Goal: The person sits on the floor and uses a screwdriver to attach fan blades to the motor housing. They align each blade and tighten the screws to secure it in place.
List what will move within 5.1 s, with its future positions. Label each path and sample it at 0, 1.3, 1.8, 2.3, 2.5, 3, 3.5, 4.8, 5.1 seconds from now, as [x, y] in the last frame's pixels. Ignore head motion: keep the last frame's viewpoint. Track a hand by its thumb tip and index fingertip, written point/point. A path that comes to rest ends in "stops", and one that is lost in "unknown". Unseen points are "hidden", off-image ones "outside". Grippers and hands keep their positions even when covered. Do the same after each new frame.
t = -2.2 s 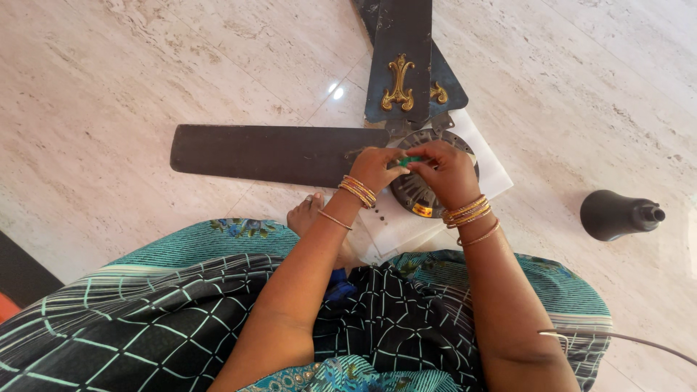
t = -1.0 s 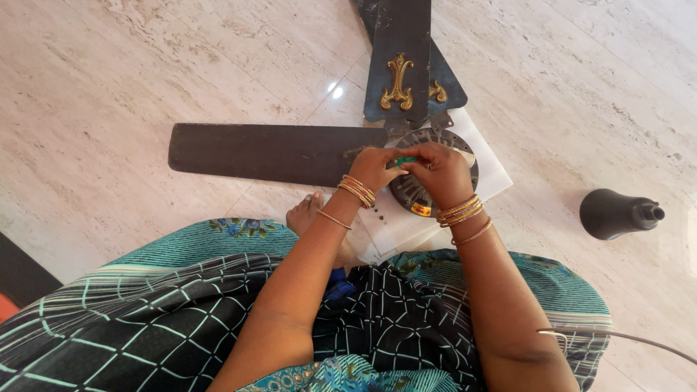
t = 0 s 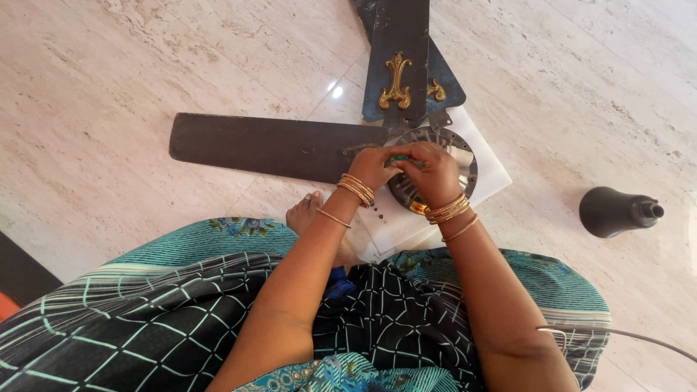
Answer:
green-handled screwdriver: [400, 159] [400, 157] [406, 157] [453, 164] [465, 172] [476, 186] [467, 188] [463, 182] [468, 177]
left hand: [401, 170]/[403, 153] [398, 168]/[398, 152] [400, 167]/[400, 155] [371, 192]/[373, 192] [368, 192]/[369, 194] [369, 193]/[371, 193] [371, 196]/[373, 194] [375, 130]/[370, 129] [358, 131]/[356, 128]
right hand: [396, 164]/[395, 152] [394, 162]/[398, 150] [402, 158]/[402, 141] [466, 131]/[473, 113] [477, 143]/[481, 127] [482, 159]/[487, 142] [470, 161]/[473, 148] [464, 163]/[476, 141] [468, 161]/[479, 139]

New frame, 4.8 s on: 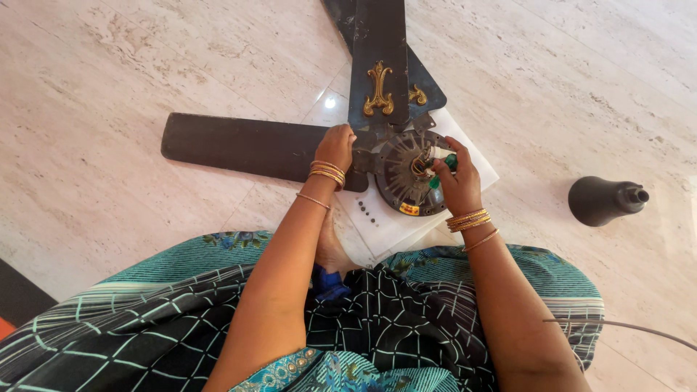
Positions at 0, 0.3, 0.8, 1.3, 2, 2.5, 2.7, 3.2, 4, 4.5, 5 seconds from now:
green-handled screwdriver: [438, 179] [441, 174] [435, 167] [434, 167] [448, 168] [458, 181] [461, 186] [470, 197] [458, 170] hidden hidden
plain dark brown fan blade: [265, 147] [269, 152] [267, 165] [269, 171] [266, 173] [266, 174] [266, 174] [267, 176] stops
left hand: [354, 136]/[349, 136] [339, 139]/[337, 137] [333, 145]/[331, 144] [330, 150]/[328, 148] [328, 151]/[327, 151] [328, 153]/[327, 154] [327, 155]/[326, 154] [327, 155]/[327, 156] stops
right hand: [437, 160]/[447, 139] [439, 158]/[448, 136] [425, 165]/[428, 150] [425, 164]/[429, 149] [446, 169]/[430, 144] [439, 175]/[423, 151] [437, 172]/[422, 150] [453, 174]/[448, 140] [454, 175]/[436, 148] [448, 174]/[430, 144] [446, 172]/[429, 147]

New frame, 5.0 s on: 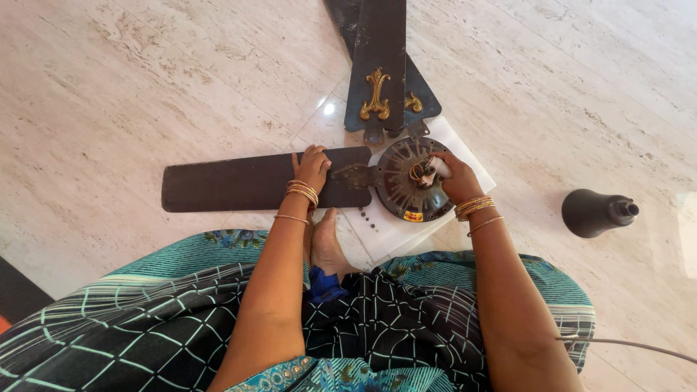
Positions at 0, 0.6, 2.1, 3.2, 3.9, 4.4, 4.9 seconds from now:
green-handled screwdriver: hidden hidden [441, 176] [399, 160] [408, 160] [407, 159] [405, 152]
left hand: [328, 163]/[328, 165] [353, 164]/[350, 161] [388, 173]/[386, 167] [382, 173]/[381, 171] [377, 170]/[377, 164] [385, 172]/[386, 167] [384, 172]/[386, 165]
right hand: [449, 180]/[433, 155] [468, 179]/[464, 153] [460, 144]/[469, 122] [390, 152]/[393, 138] [403, 147]/[414, 136] stops

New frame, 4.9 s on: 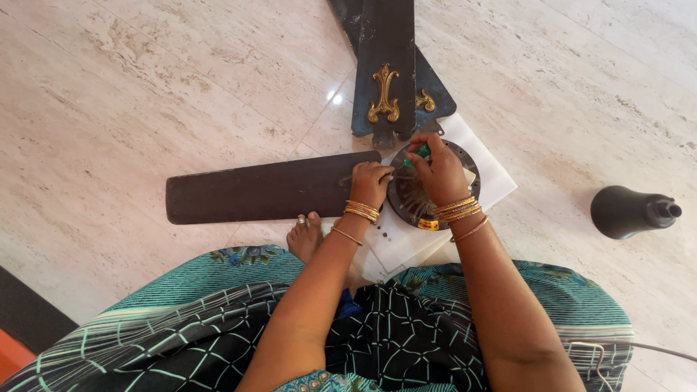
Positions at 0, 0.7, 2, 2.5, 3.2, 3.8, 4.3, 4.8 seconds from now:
right hand: [408, 155]/[416, 144] [408, 158]/[413, 146] [408, 157]/[413, 146] [408, 163]/[410, 151] [405, 170]/[406, 159] [405, 167]/[408, 157] [401, 169]/[405, 159] [396, 164]/[399, 150]

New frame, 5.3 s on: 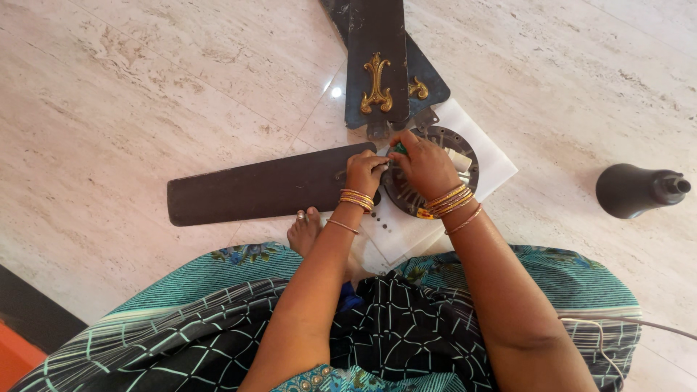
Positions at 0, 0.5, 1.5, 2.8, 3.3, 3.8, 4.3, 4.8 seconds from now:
right hand: [390, 154]/[396, 143] [387, 153]/[391, 145] [384, 155]/[391, 145] [391, 158]/[385, 139] [392, 161]/[379, 142] [391, 160]/[384, 139] [389, 160]/[391, 147] [384, 159]/[397, 150]

